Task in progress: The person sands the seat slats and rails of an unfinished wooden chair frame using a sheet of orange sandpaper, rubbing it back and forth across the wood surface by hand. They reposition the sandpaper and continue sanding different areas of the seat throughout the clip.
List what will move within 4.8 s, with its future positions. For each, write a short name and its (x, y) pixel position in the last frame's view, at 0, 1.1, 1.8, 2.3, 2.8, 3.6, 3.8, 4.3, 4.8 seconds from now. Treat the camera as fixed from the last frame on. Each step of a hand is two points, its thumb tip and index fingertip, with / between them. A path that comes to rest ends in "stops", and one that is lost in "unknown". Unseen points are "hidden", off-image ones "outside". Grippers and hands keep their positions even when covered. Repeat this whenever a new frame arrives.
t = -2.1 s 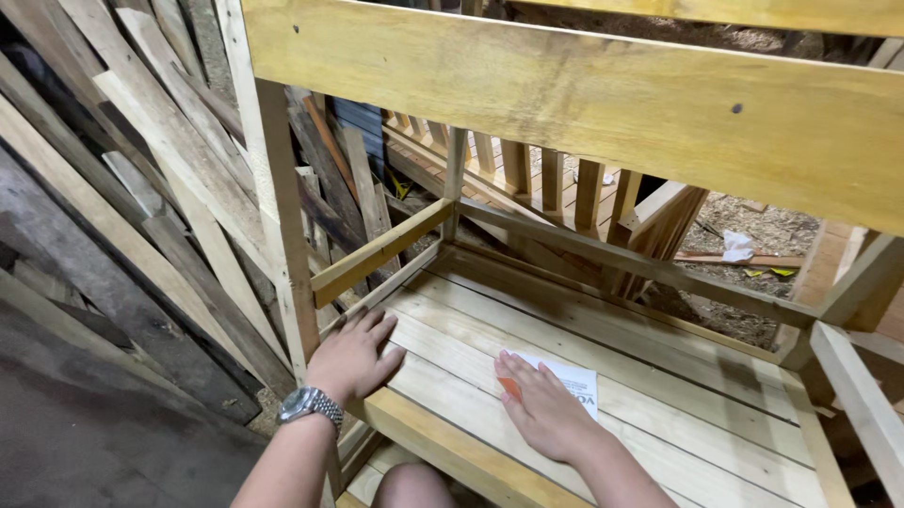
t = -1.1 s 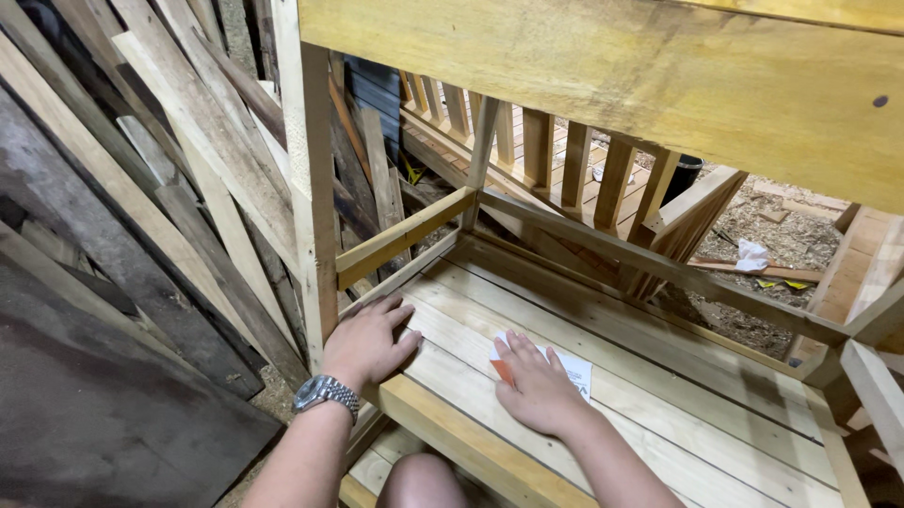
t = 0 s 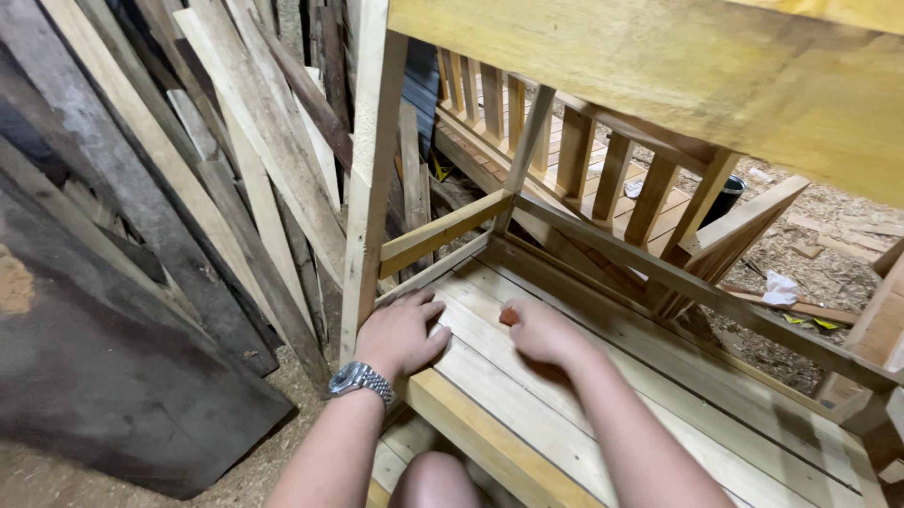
orange sandpaper sheet with white backing: (510, 317) (521, 322) (538, 333) (550, 335) (571, 345) (523, 319) (525, 321) (513, 345) (524, 314)
right hand: (515, 329)/(498, 313) (491, 319)/(482, 312) (485, 309)/(480, 308) (493, 313)/(491, 314) (514, 326)/(508, 328) (492, 308)/(487, 305) (523, 321)/(519, 323) (491, 372)/(498, 336) (537, 321)/(529, 311)

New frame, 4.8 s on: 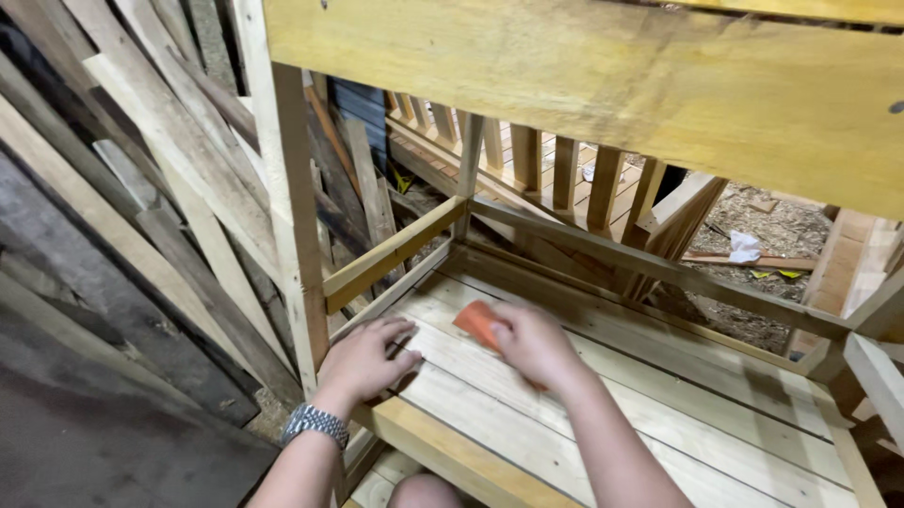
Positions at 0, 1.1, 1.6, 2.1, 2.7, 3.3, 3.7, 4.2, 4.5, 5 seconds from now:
orange sandpaper sheet with white backing: (483, 325) (479, 307) (488, 313) (496, 314) (503, 316) (490, 324) (469, 328) (476, 329) (476, 331) (488, 336)
left hand: (418, 356)/(412, 326) (439, 316)/(439, 315) (438, 327)/(435, 314) (443, 329)/(437, 321) (448, 333)/(444, 329) (446, 334)/(447, 318) (440, 328)/(444, 315) (437, 331)/(443, 320) (445, 327)/(444, 323) (454, 331)/(455, 331)
right hand: (496, 330)/(489, 320) (495, 346)/(499, 329) (505, 346)/(512, 336) (516, 346)/(520, 336) (524, 348)/(533, 340) (519, 357)/(519, 346) (486, 348)/(477, 338) (500, 337)/(488, 334) (509, 342)/(497, 338) (526, 342)/(516, 336)

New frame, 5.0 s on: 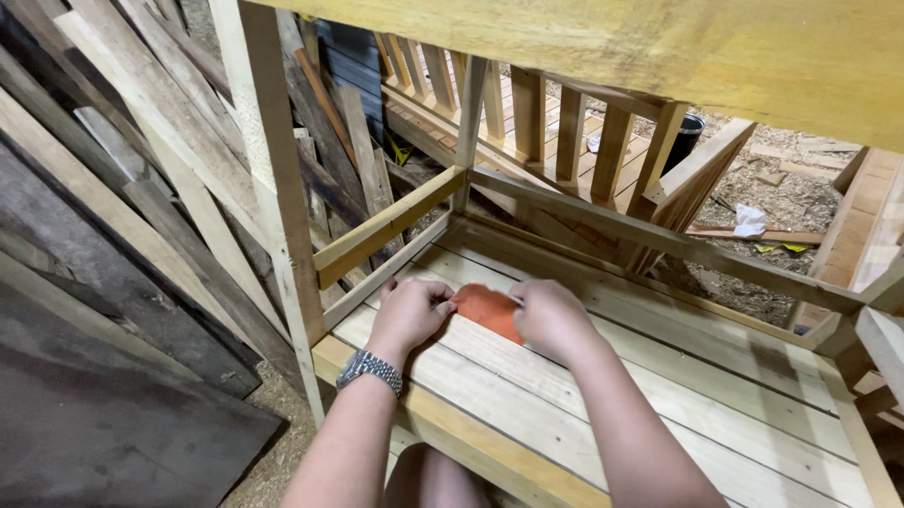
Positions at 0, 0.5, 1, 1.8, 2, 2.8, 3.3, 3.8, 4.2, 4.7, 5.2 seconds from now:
orange sandpaper sheet with white backing: (487, 309) (486, 297) (455, 306) (464, 303) (439, 290) (464, 300) (461, 300) (477, 311) (479, 306) (466, 317) (467, 311)
left hand: (453, 305)/(454, 304) (447, 307)/(445, 292) (428, 326)/(413, 297) (408, 320)/(405, 317) (410, 323)/(402, 319) (410, 324)/(403, 322) stops
right hand: (527, 315)/(516, 309) (495, 312)/(496, 293) (462, 323)/(468, 320) (478, 315)/(466, 306) (453, 298)/(444, 290) (477, 306)/(468, 299) (480, 304)/(471, 297) (493, 318)/(484, 311) (495, 312)/(486, 305) (487, 325)/(474, 316) (484, 319)/(475, 315)

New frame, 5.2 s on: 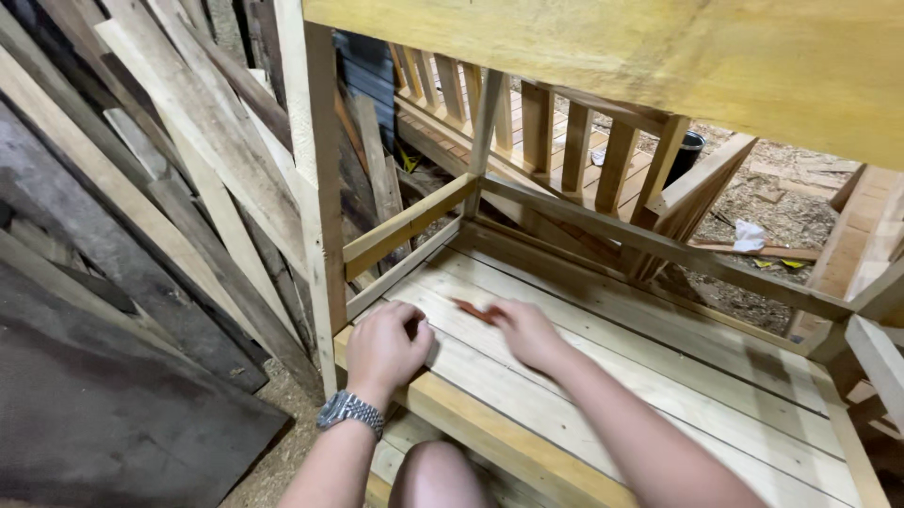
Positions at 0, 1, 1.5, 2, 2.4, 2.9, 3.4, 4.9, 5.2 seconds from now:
orange sandpaper sheet with white backing: (477, 312) (459, 304) (449, 297) (457, 306) (505, 325) (510, 331) (502, 346) (503, 343) (455, 316)
right hand: (494, 319)/(486, 315) (472, 311)/(461, 306) (467, 308)/(457, 299) (470, 312)/(453, 307) (527, 341)/(511, 338) (530, 352)/(509, 350) (534, 369)/(503, 345) (507, 351)/(489, 335) (460, 332)/(439, 310)

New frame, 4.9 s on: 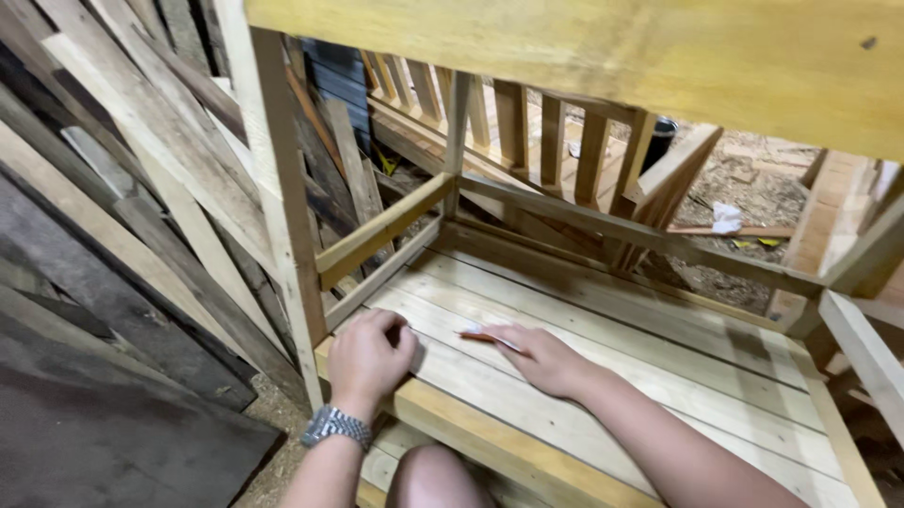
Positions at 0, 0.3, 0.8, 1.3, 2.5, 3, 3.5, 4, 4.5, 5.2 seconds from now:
orange sandpaper sheet with white backing: (489, 337) (439, 314) (444, 326) (480, 332) (600, 338) (600, 334) (605, 351) (607, 351) (605, 357) (602, 364)
left hand: (406, 330)/(401, 330) (406, 330)/(400, 328) (405, 331)/(399, 328) (400, 331)/(395, 328) (390, 333)/(385, 323) (564, 368)/(546, 323) (567, 356)/(559, 352) (568, 364)/(567, 359) (565, 365)/(558, 359) (575, 371)/(563, 359)
right hand: (493, 345)/(475, 331) (446, 330)/(423, 309) (468, 343)/(441, 319) (495, 348)/(470, 328) (630, 329)/(618, 330) (627, 328)/(611, 330) (615, 391)/(611, 369) (631, 388)/(628, 369) (635, 390)/(628, 370) (643, 391)/(639, 379)

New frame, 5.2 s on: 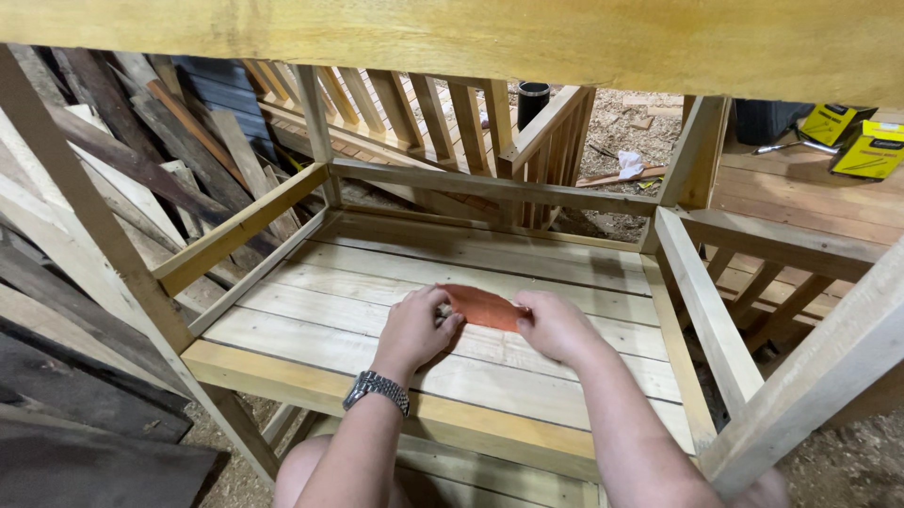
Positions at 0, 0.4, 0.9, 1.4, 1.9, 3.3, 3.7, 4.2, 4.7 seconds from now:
orange sandpaper sheet with white backing: (483, 306) (486, 311) (484, 309) (485, 308) (477, 305) (501, 330) (467, 326) (471, 316) (469, 325)
left hand: (458, 317)/(448, 309) (454, 313)/(448, 299) (453, 314)/(446, 309) (452, 314)/(447, 307) (415, 329)/(413, 317) (379, 335)/(375, 327) (387, 337)/(385, 317) (391, 336)/(388, 312) (387, 336)/(383, 322)
right hand: (521, 322)/(519, 313) (524, 322)/(519, 313) (526, 334)/(525, 321) (524, 331)/(535, 326) (486, 319)/(485, 314) (527, 342)/(489, 327) (502, 337)/(463, 322) (498, 330)/(463, 316) (506, 341)/(464, 322)

